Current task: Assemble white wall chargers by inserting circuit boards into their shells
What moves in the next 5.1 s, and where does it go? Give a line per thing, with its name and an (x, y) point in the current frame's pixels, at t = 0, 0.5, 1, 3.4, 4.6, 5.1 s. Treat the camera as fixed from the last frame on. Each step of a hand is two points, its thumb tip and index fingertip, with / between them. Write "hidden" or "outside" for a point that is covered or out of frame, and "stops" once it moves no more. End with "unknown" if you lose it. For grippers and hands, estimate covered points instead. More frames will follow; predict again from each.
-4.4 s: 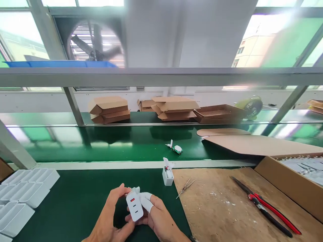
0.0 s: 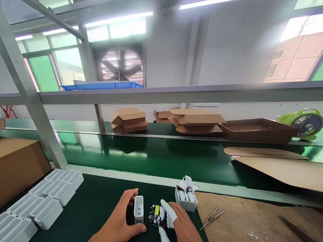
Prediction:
white charger shell: (139, 209) (139, 218) (139, 221) (146, 225) (148, 230) (147, 231)
circuit board with white plug cap: (158, 216) (149, 221) (148, 221) hidden (142, 220) (146, 222)
left hand: (141, 225)/(139, 193) (142, 227)/(140, 198) (141, 230)/(143, 201) outside/(137, 194) (137, 225)/(139, 203) outside/(136, 197)
right hand: (169, 232)/(161, 204) (165, 231)/(152, 207) (167, 237)/(151, 210) unknown

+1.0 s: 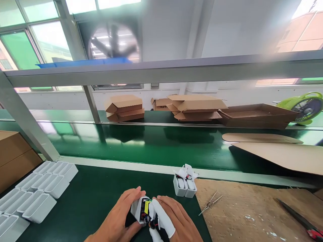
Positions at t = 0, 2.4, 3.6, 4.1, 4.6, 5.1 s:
white charger shell: (138, 210) (146, 215) (148, 219) stops
left hand: (141, 218)/(142, 191) (143, 234)/(135, 184) (136, 214)/(138, 193) (145, 234)/(134, 187) outside/(136, 189) (150, 240)/(138, 192)

